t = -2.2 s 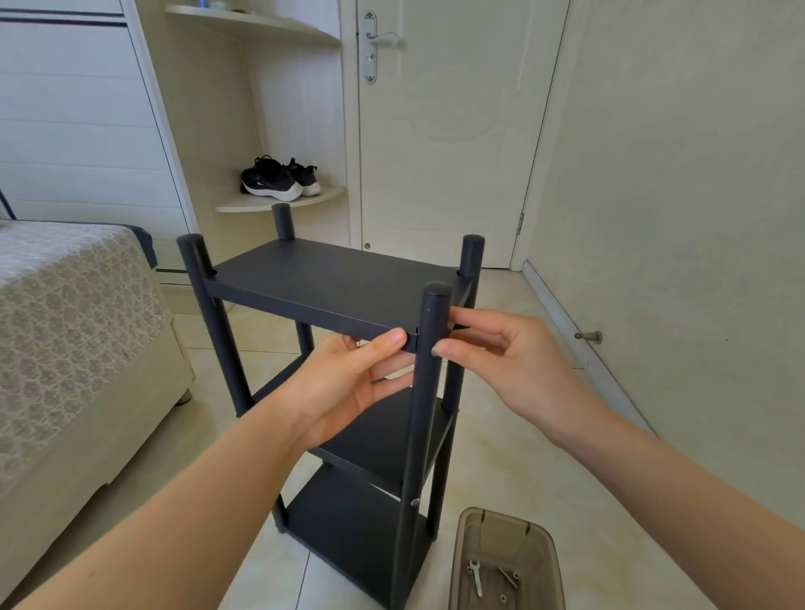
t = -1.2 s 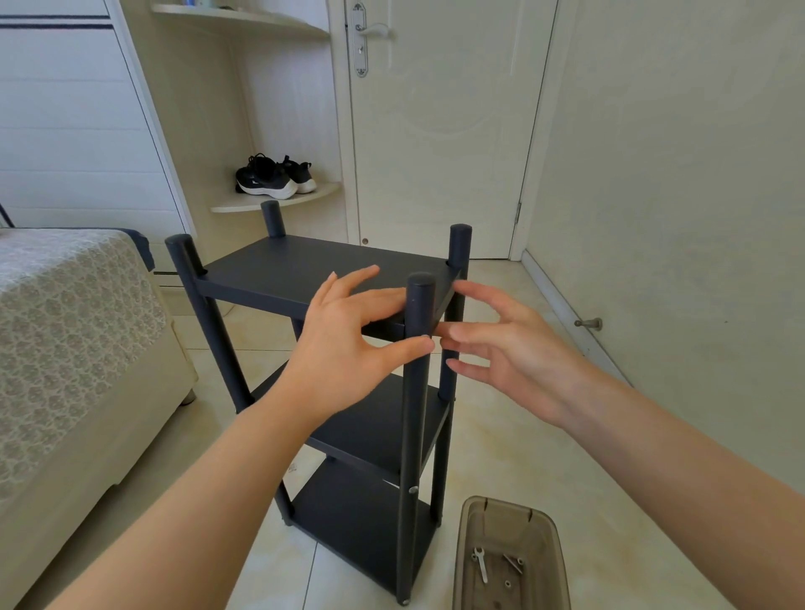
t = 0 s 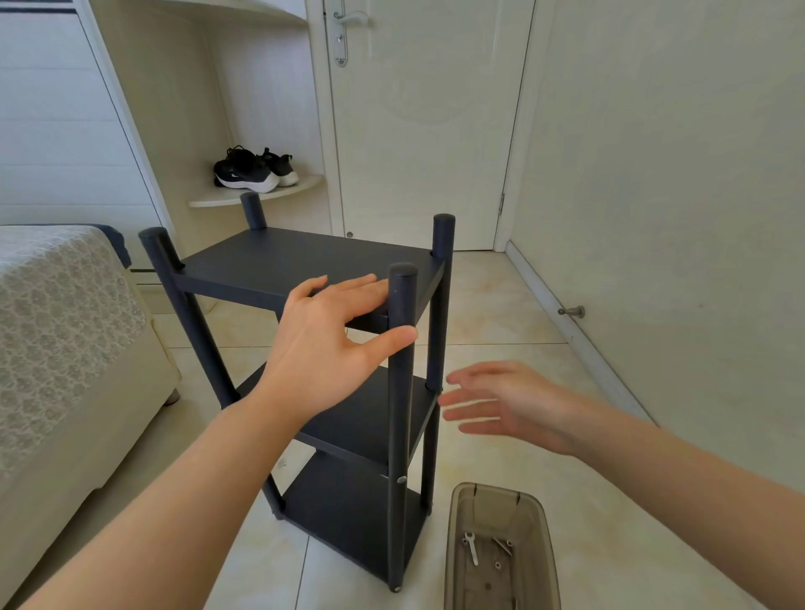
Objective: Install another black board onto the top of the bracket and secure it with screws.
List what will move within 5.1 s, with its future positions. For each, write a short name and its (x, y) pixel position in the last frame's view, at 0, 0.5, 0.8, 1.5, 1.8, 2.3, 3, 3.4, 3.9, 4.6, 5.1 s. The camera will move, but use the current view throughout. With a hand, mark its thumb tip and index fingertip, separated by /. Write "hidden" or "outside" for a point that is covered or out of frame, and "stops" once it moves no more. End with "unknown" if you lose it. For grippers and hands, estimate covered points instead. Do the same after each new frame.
black three-tier shelf rack: (350, 409) (372, 408) (379, 405) (392, 387) (393, 382) (404, 383) (375, 392) (339, 397) (233, 369) (207, 414) (268, 438)
translucent brown plastic box: (501, 553) (501, 553) (501, 553) (501, 553) (501, 553) (495, 522) (483, 518) stops
left hand: (419, 320)/(407, 284) (421, 318)/(408, 317) (419, 315)/(403, 327) (419, 314)/(403, 303) (417, 310)/(404, 296) (423, 311)/(418, 297) (431, 308)/(424, 295) (407, 295)/(398, 283) (254, 239)/(243, 221) (110, 298)/(98, 279) (135, 434)/(145, 421)
right hand: (450, 379)/(443, 379) (498, 522)/(496, 532) (483, 556)/(482, 558) (471, 541)/(466, 545) (467, 532)/(464, 544) (477, 480)/(473, 482) (457, 370)/(442, 375) (415, 367)/(391, 377) (318, 301)/(299, 317) (238, 303)/(238, 318) (240, 385)/(244, 390)

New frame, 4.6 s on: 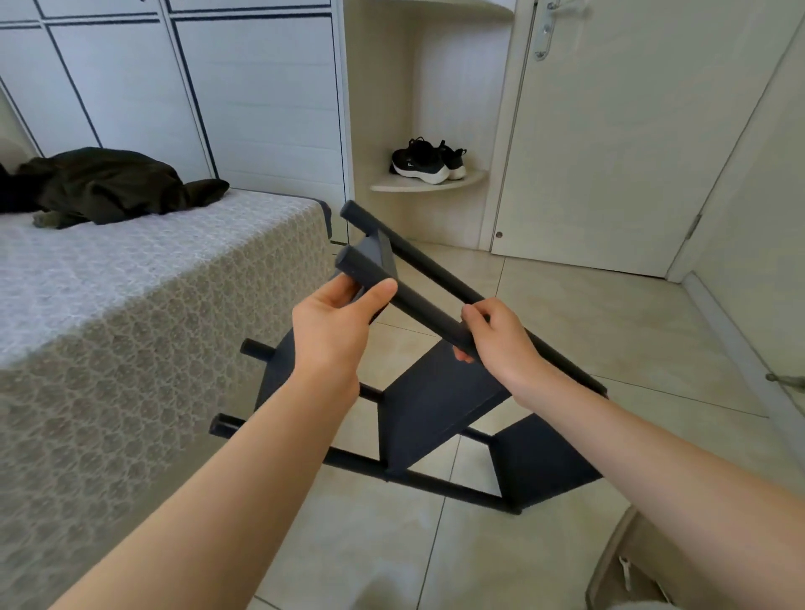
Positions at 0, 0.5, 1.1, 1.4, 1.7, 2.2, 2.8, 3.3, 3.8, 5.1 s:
black three-tier shelf rack: (434, 402) (461, 436) (456, 447) (453, 451) (449, 451) (436, 435) (428, 426) (434, 428) (432, 436) (433, 437)
small metal nut: hidden hidden hidden hidden (402, 411) (362, 391) (352, 398) (354, 406) (356, 464) hidden
left hand: (390, 283)/(380, 263) (360, 399)/(360, 387) (348, 463)/(346, 450) (349, 467)/(343, 455) (349, 470)/(338, 464) (355, 466)/(365, 398) (351, 476)/(359, 416) (349, 495)/(354, 436) (348, 511)/(354, 448) (347, 518)/(355, 452)
right hand: (467, 302)/(459, 316) (436, 376)/(437, 381) (420, 426)/(423, 434) (418, 434)/(424, 438) (400, 411)/(405, 410) (360, 393)/(365, 389) (353, 396)/(361, 392) (355, 406)/(360, 403) (357, 468)/(354, 463) (340, 497)/(345, 504)

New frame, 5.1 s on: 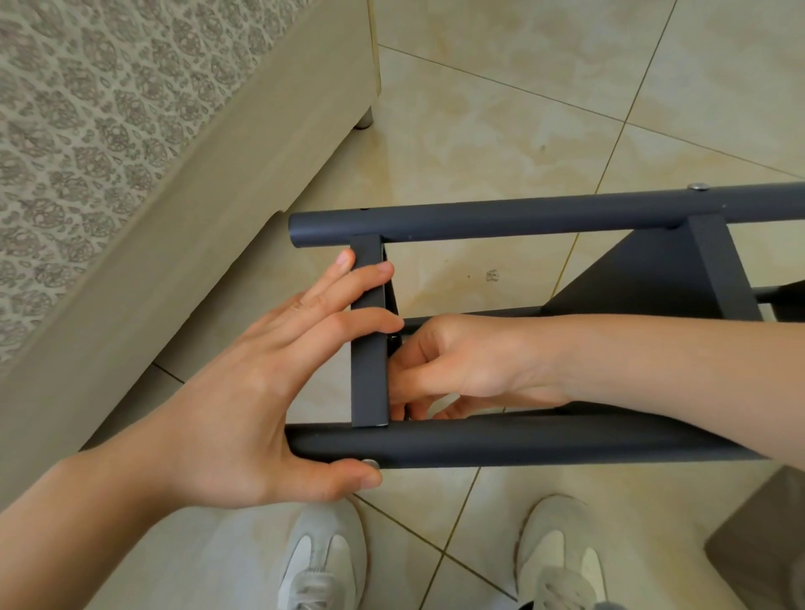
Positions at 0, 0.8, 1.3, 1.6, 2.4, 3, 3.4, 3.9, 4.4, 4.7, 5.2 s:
right hand: (370, 398)/(378, 421) (380, 411)/(382, 424) (377, 410)/(382, 427) (380, 411)/(387, 428) stops

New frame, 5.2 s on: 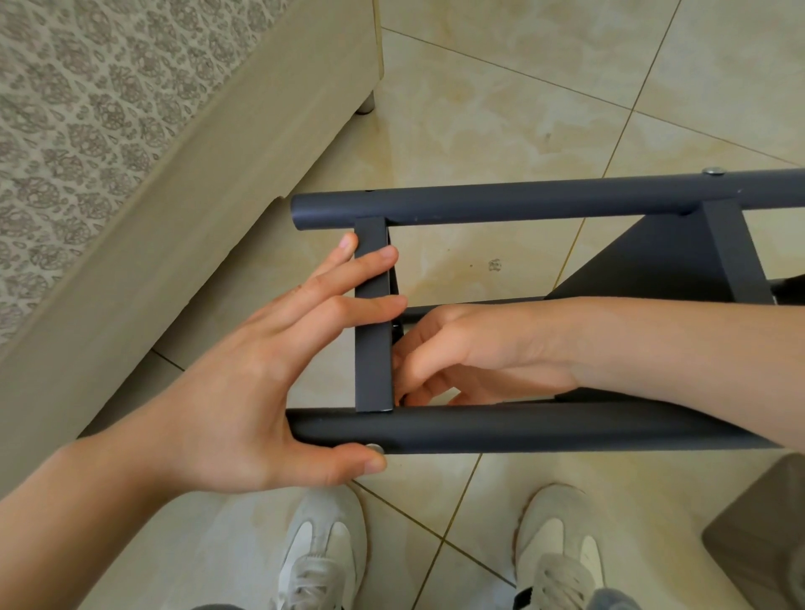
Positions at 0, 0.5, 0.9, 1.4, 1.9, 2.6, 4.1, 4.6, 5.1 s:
black three-tier shelf rack: (635, 313) (636, 313) (635, 313) (634, 318) (678, 344) (738, 353) hidden hidden hidden
left hand: (388, 454)/(408, 301) (390, 453)/(409, 302) (388, 454)/(408, 301) (385, 454)/(410, 308) (393, 438)/(408, 280) (384, 367)/(359, 290) unknown
right hand: (384, 393)/(368, 409) (381, 396)/(377, 414) (382, 396)/(374, 410) (384, 392)/(377, 411) (438, 369)/(407, 369) (586, 363)/(542, 327) unknown

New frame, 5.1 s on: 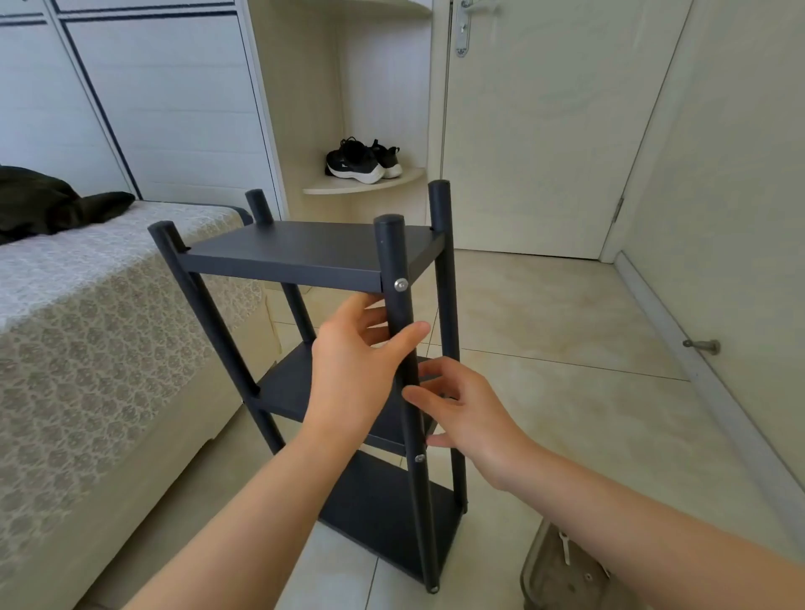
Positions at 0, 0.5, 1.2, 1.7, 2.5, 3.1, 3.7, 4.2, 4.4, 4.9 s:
black three-tier shelf rack: (352, 396) (370, 408) (391, 404) (447, 379) (424, 400) (443, 395) (449, 396) stops
left hand: (422, 322)/(395, 293) (420, 343)/(415, 322) (405, 339)/(404, 309) (376, 317)/(393, 293) (401, 368)/(402, 384) (485, 331)/(489, 341) (496, 325)/(505, 328) (497, 325)/(505, 326) (504, 328)/(508, 320) (503, 334)/(507, 324)
right hand: (403, 385)/(408, 370) (483, 340)/(499, 321) (479, 332)/(479, 313) (501, 367)/(514, 345) (469, 398)/(483, 375) (478, 394)/(491, 375) (483, 395)/(496, 381) (514, 439)/(514, 428) (539, 488)/(545, 486) (538, 598)/(548, 599)

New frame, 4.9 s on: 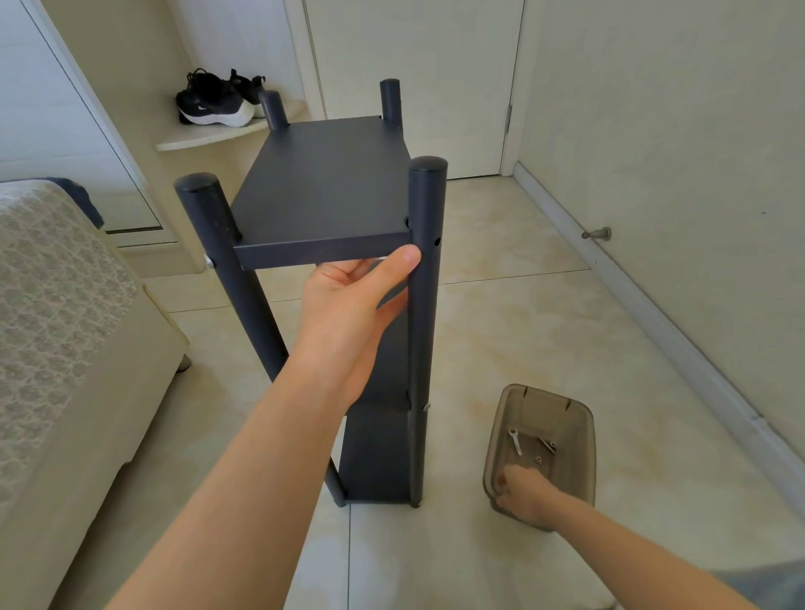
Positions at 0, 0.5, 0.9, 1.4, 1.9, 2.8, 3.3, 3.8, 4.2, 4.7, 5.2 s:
black three-tier shelf rack: (371, 342) (375, 347) (379, 351) (385, 348) (392, 349) (371, 347) stops
translucent brown plastic box: (541, 455) (531, 498) (540, 502) stops
long silver screw: (556, 500) (556, 500) (556, 500) hidden hidden (465, 366) (497, 233) (490, 234) (481, 237) (474, 231) (469, 232)
right hand: (498, 496)/(507, 493) (503, 570)/(496, 547) (512, 532)/(507, 528) (532, 557)/(520, 544) (524, 561)/(513, 546) (460, 350)/(457, 346) (481, 269)/(497, 250) (467, 258)/(480, 246) (453, 265)/(469, 254) (442, 249)/(457, 243) (439, 249)/(450, 240)

